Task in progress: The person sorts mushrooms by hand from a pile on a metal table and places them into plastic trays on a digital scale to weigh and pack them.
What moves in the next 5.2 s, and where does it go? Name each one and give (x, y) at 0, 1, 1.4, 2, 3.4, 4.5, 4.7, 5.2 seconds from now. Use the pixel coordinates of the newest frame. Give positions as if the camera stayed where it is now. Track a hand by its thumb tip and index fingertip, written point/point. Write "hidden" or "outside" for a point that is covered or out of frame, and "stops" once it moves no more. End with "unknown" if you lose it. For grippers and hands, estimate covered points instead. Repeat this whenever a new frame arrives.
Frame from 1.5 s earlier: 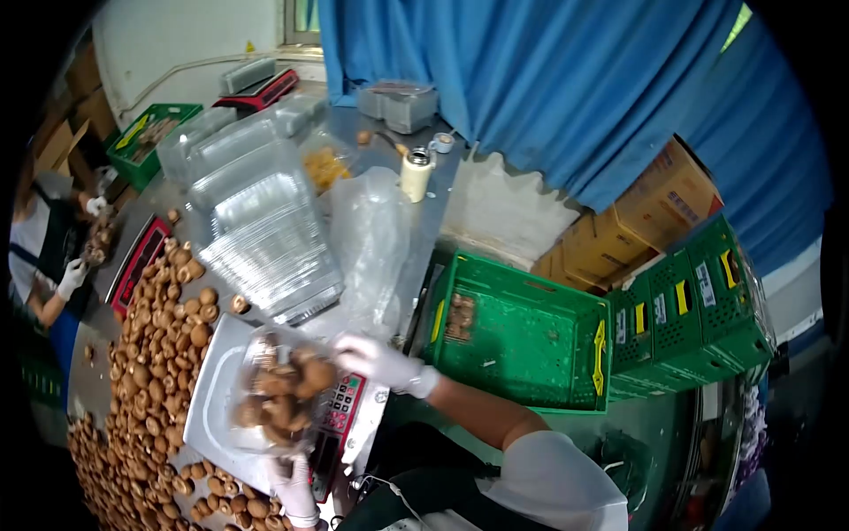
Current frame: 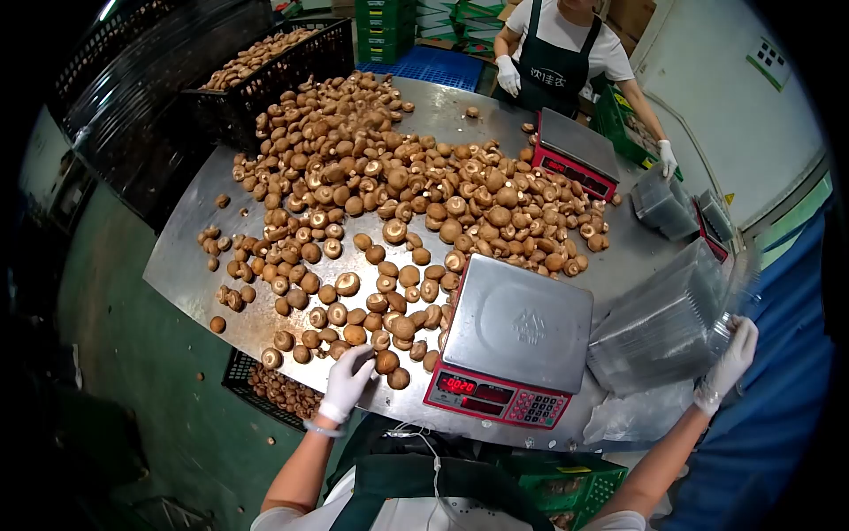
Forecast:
clear plastic clamshell tray: (738, 295) (538, 341) stops
handful of brown shiitake mushrooms: hidden hidden hidden (272, 318) (313, 312) (273, 299) (281, 290) (275, 288)
small cluster of brown shiitake mushrooms: hidden (344, 351) (290, 319) hidden hidden hidden hidden hidden
left hand: (372, 363)/(371, 349) (290, 351)/(303, 351) (269, 323)/(277, 317) (263, 299)/(278, 304) (312, 297)/(330, 285) (268, 289)/(284, 278) (257, 265)/(290, 272) (267, 259)/(292, 258)
right hand: (741, 322)/(732, 323) (361, 392)/(373, 352) (293, 341)/(300, 302) (364, 287)/(373, 260) (354, 265)/(365, 254) (329, 224)/(334, 211) (284, 266)/(285, 245) (298, 234)/(298, 212)

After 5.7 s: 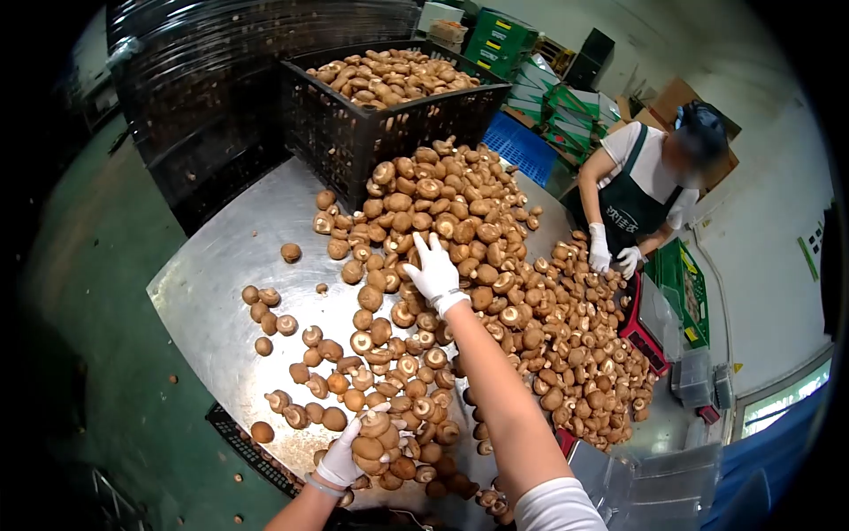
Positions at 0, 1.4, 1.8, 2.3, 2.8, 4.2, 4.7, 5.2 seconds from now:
handful of brown shiitake mushrooms: (375, 442) (359, 436) (354, 445) (343, 447) (339, 445) (598, 516) stops
small handful of brown shiitake mushrooms: hidden hidden hidden (431, 285) (472, 347) (610, 511) stops
left hand: (353, 415)/(384, 413) (342, 425)/(362, 398) (341, 441)/(357, 407) (329, 442)/(343, 411) (316, 439)/(341, 434) outside/(614, 519) (373, 468)/(371, 448) (378, 436)/(381, 418)
right hand: (405, 267)/(418, 235) (361, 352)/(360, 335) (358, 300)/(357, 282) (401, 316)/(421, 288) (480, 342)/(463, 337) (612, 522)/(641, 503) (487, 451)/(499, 427) (457, 436)/(445, 433)

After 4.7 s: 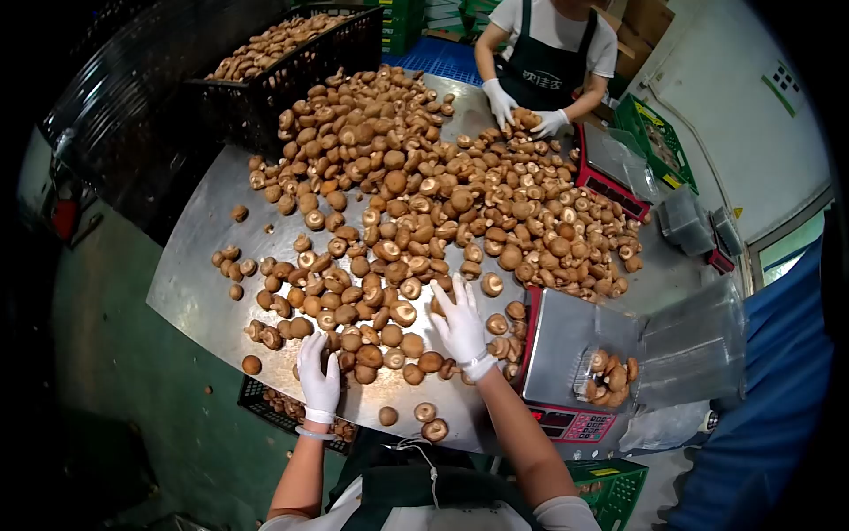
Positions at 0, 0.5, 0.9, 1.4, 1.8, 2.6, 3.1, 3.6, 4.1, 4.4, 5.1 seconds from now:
clear plastic clamshell tray: (608, 374) (608, 374) (608, 374) (608, 374) (608, 374) (608, 374) (608, 374) (608, 374) (608, 374) (608, 375) (636, 446)
handful of brown shiitake mushrooms: (608, 381) (608, 381) (608, 381) (608, 381) (608, 381) (608, 381) (608, 381) (608, 381) (608, 381) (602, 379) (632, 445)
small handful of brown shiitake mushrooms: (620, 370) (620, 370) (620, 370) (620, 370) (620, 370) (620, 370) (620, 370) (620, 370) (620, 370) (621, 376) (640, 452)
large brown shiitake mushroom: hidden hidden hidden hidden (265, 265) (442, 316) (606, 361) (603, 360) (603, 360) (596, 368) hidden
few brown shiitake mushrooms: hidden hidden hidden hidden (343, 285) (495, 405) (610, 385) (619, 375) (619, 375) (611, 375) hidden
left hand: (334, 358)/(324, 338) (328, 325)/(325, 307) (302, 351)/(310, 331) (268, 324)/(264, 302) (289, 290)/(285, 266) (429, 309)/(442, 294) (602, 372)/(614, 351) (606, 376)/(619, 352) (567, 382)/(568, 357) (569, 391)/(562, 371) (590, 455)/(602, 444)
right hand: (437, 316)/(438, 287) (394, 303)/(385, 305) (407, 313)/(398, 305) (342, 310)/(326, 291) (339, 289)/(339, 277) (486, 411)/(492, 398) (598, 400)/(624, 370) (614, 398)/(645, 358) (650, 356)/(660, 342) (666, 368)/(663, 353) (658, 474)/(657, 471)

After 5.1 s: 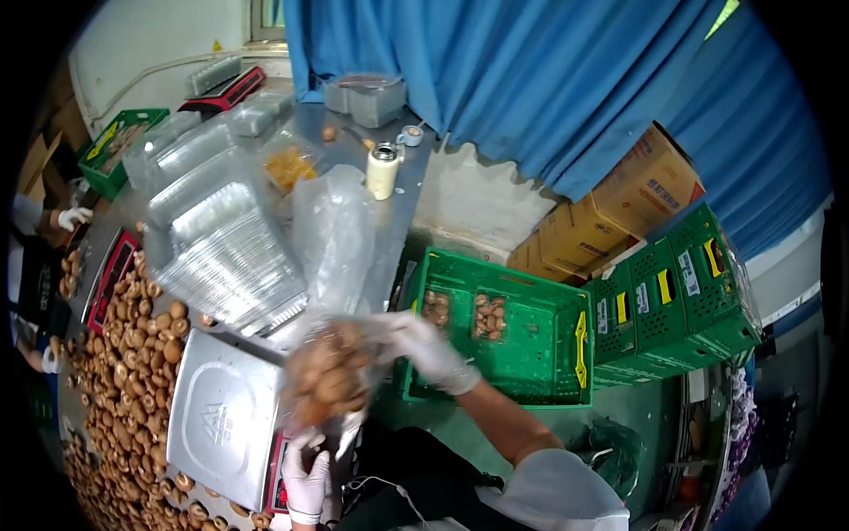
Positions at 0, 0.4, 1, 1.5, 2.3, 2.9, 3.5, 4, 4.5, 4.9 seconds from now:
clear plastic clamshell tray: (332, 372) (542, 323) hidden hidden hidden hidden hidden hidden hidden hidden
clear plastic clamshell tray: hidden hidden hidden (242, 240) (215, 399) (241, 442) stops
handful of brown shiitake mushrooms: (329, 377) (541, 325) hidden hidden hidden hidden hidden hidden hidden hidden
small handful of brown shiitake mushrooms: (349, 353) (547, 314) hidden hidden hidden hidden hidden hidden hidden hidden
left hand: (325, 455)/(314, 436) (333, 408)/(332, 397) (326, 439)/(322, 424) outside/(302, 519) outside outside outside outside outside outside
right hand: (390, 335)/(383, 335) (558, 308)/(562, 310) (490, 240)/(486, 241) (175, 249)/(188, 241) (258, 475)/(250, 471) outside outside outside outside outside

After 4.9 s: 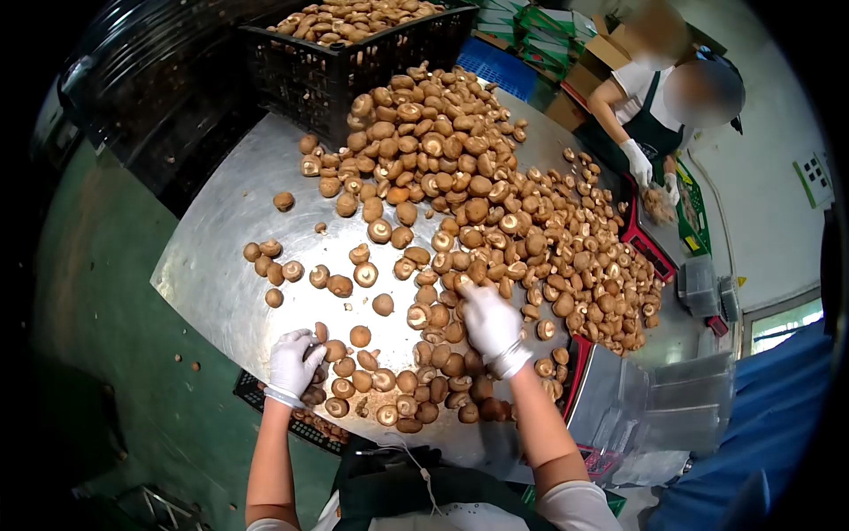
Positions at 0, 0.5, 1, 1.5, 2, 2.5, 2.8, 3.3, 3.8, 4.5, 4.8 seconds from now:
bunch of brown shiitake mushrooms: hidden hidden hidden hidden (495, 378) (523, 362) (518, 360) (496, 370) (491, 400) (496, 405) (638, 429)
left hand: (324, 352)/(316, 337) (354, 332)/(356, 303) (384, 351)/(385, 323) (340, 349)/(333, 317) (401, 389)/(409, 358) (441, 372)/(441, 357) (339, 400)/(342, 382) (427, 391)/(437, 367) (429, 365)/(445, 350) (467, 410)/(470, 396) (380, 386)/(383, 371)
right hand: (469, 308)/(465, 287) (400, 388)/(382, 370) (426, 332)/(427, 302) (491, 355)/(493, 344) (489, 389)/(484, 365) (532, 352)/(522, 334) (519, 358)/(517, 342) (494, 361)/(481, 347) (508, 385)/(478, 371) (510, 396)/(488, 380) (631, 427)/(642, 417)

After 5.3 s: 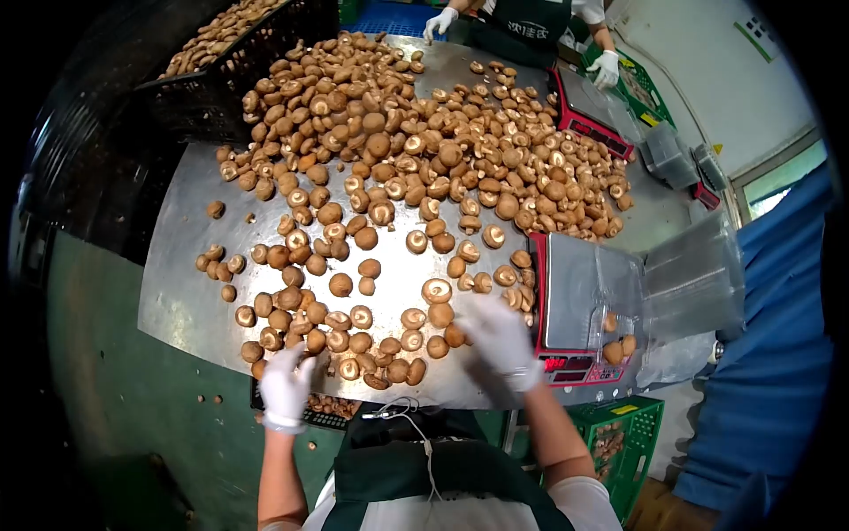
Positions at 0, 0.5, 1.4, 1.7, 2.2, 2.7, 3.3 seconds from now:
pair of brown shiitake mushrooms: (438, 300) (399, 279) (578, 292) (597, 308) (619, 329) stops
cluster of brown shiitake mushrooms: hidden hidden (376, 361) (376, 361) (354, 353) (280, 387) hidden
left hand: (311, 361)/(301, 346) (327, 354)/(320, 339) (279, 378)/(285, 367) (203, 338)/(204, 333) (253, 300)/(249, 287) (248, 361)/(255, 352) (235, 261)/(237, 252)
right hand: (462, 326)/(465, 307) (383, 268)/(384, 261) (597, 270)/(581, 263) (632, 305)/(638, 292) (351, 378)/(341, 329) (290, 419)/(265, 378) (335, 270)/(342, 212)

